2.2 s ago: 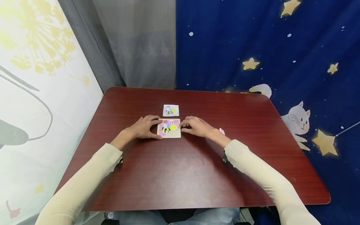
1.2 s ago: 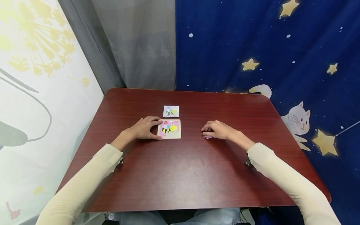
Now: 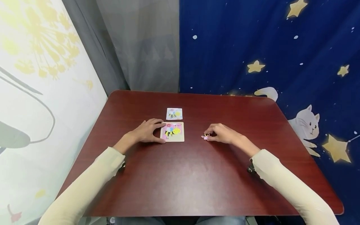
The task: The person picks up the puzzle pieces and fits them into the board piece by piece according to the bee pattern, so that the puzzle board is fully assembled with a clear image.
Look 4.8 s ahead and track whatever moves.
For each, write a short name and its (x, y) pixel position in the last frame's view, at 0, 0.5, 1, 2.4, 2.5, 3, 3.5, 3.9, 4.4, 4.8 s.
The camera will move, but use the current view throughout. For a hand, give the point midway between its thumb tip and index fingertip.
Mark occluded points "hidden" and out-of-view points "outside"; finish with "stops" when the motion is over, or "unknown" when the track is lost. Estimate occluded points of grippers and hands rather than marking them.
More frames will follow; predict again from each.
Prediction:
pink puzzle piece with dark markings: (206, 137) (191, 132) (183, 132) (172, 138) stops
right hand: (202, 138) (188, 133) (179, 132) (168, 137) (167, 137) (167, 137) (168, 138) (168, 139) (173, 138) (182, 134)

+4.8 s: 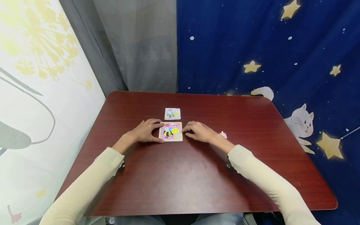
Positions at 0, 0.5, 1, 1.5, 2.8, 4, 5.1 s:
pink puzzle piece with yellow patch: (223, 135) (223, 135) (223, 135) (223, 135) (215, 135) (207, 136) (186, 134)
right hand: (181, 133) (192, 131) (204, 130) (213, 133) (207, 135) (203, 137) (183, 135)

